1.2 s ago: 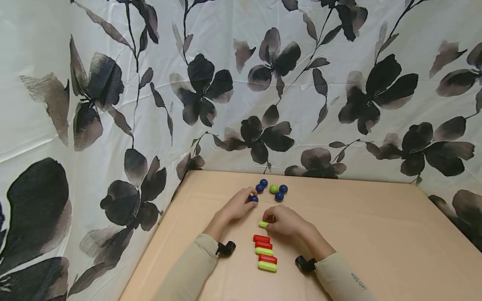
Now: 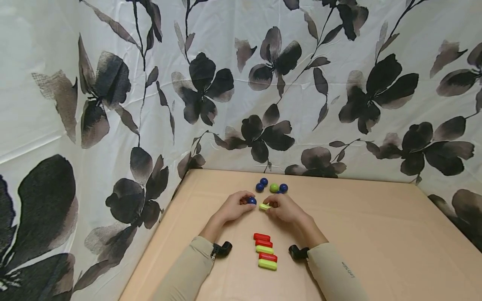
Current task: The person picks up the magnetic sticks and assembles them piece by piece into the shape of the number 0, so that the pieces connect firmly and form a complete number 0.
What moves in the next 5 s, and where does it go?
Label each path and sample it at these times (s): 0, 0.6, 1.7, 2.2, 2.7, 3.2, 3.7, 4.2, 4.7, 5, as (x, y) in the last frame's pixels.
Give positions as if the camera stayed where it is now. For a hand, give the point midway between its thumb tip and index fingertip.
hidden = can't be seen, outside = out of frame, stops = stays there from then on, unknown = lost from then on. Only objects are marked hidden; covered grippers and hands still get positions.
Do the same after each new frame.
blue magnetic ball: hidden hidden (280, 192) (281, 198) (278, 200) stops
right hand: (263, 209) (262, 207) (274, 191) (276, 199) (274, 201) (273, 200) (274, 200) (275, 193) (264, 215) (256, 231)

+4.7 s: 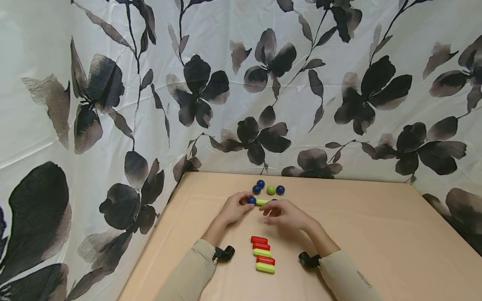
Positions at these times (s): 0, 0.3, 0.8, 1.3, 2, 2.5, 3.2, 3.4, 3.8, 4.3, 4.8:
red magnetic stick: (259, 240) (259, 240) (261, 228) (262, 228) (272, 217) (275, 215) stops
right hand: (261, 218) (254, 234) (255, 233) (255, 234) (263, 223) (269, 222) (270, 219) (270, 219) (271, 215) (271, 203) (271, 203)

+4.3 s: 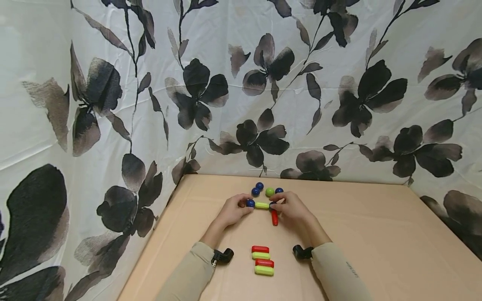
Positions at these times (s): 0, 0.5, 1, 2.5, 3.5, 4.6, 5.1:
red magnetic stick: (261, 249) (261, 249) (261, 249) (261, 250) (249, 224) (249, 216) (249, 216)
left hand: (251, 204) (252, 204) (251, 202) (258, 253) (256, 224) (254, 216) (253, 208)

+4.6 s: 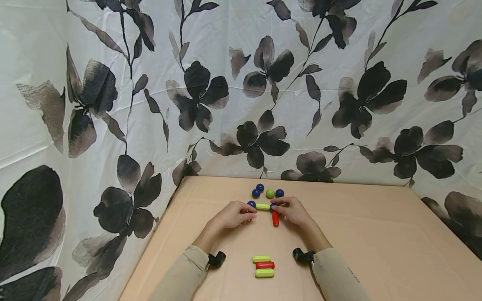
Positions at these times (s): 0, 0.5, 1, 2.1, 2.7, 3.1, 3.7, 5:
blue magnetic ball: (279, 193) (279, 193) (279, 193) (279, 192) (282, 192) (278, 199) (278, 213) (276, 229)
left hand: (255, 217) (253, 209) (251, 203) stops
right hand: (271, 206) (271, 207) (270, 206) (275, 191) (278, 191) (274, 199) (274, 215) (272, 234)

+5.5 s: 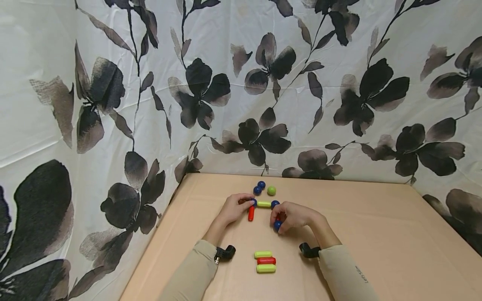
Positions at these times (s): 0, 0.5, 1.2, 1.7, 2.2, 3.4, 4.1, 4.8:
blue magnetic ball: (258, 191) (258, 191) (258, 191) (258, 191) (258, 189) (247, 204) (250, 217) (251, 221)
left hand: (253, 200) (253, 200) (253, 200) (256, 186) (260, 188) (250, 207) (252, 223) (257, 221)
right hand: (274, 230) (272, 204) stops

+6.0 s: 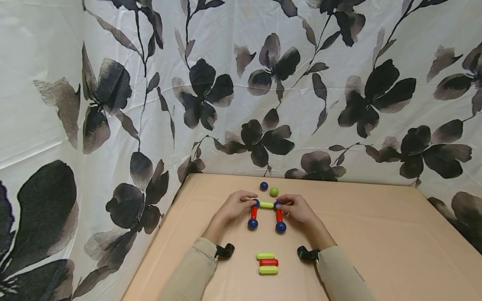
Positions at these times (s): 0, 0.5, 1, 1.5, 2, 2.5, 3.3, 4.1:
lime green magnetic stick: (265, 257) (265, 257) (265, 257) (262, 249) (258, 239) (260, 240) (283, 237) (282, 241)
right hand: (276, 205) (276, 201) (263, 248) (260, 251) (256, 251) (254, 247) (278, 244) (275, 241)

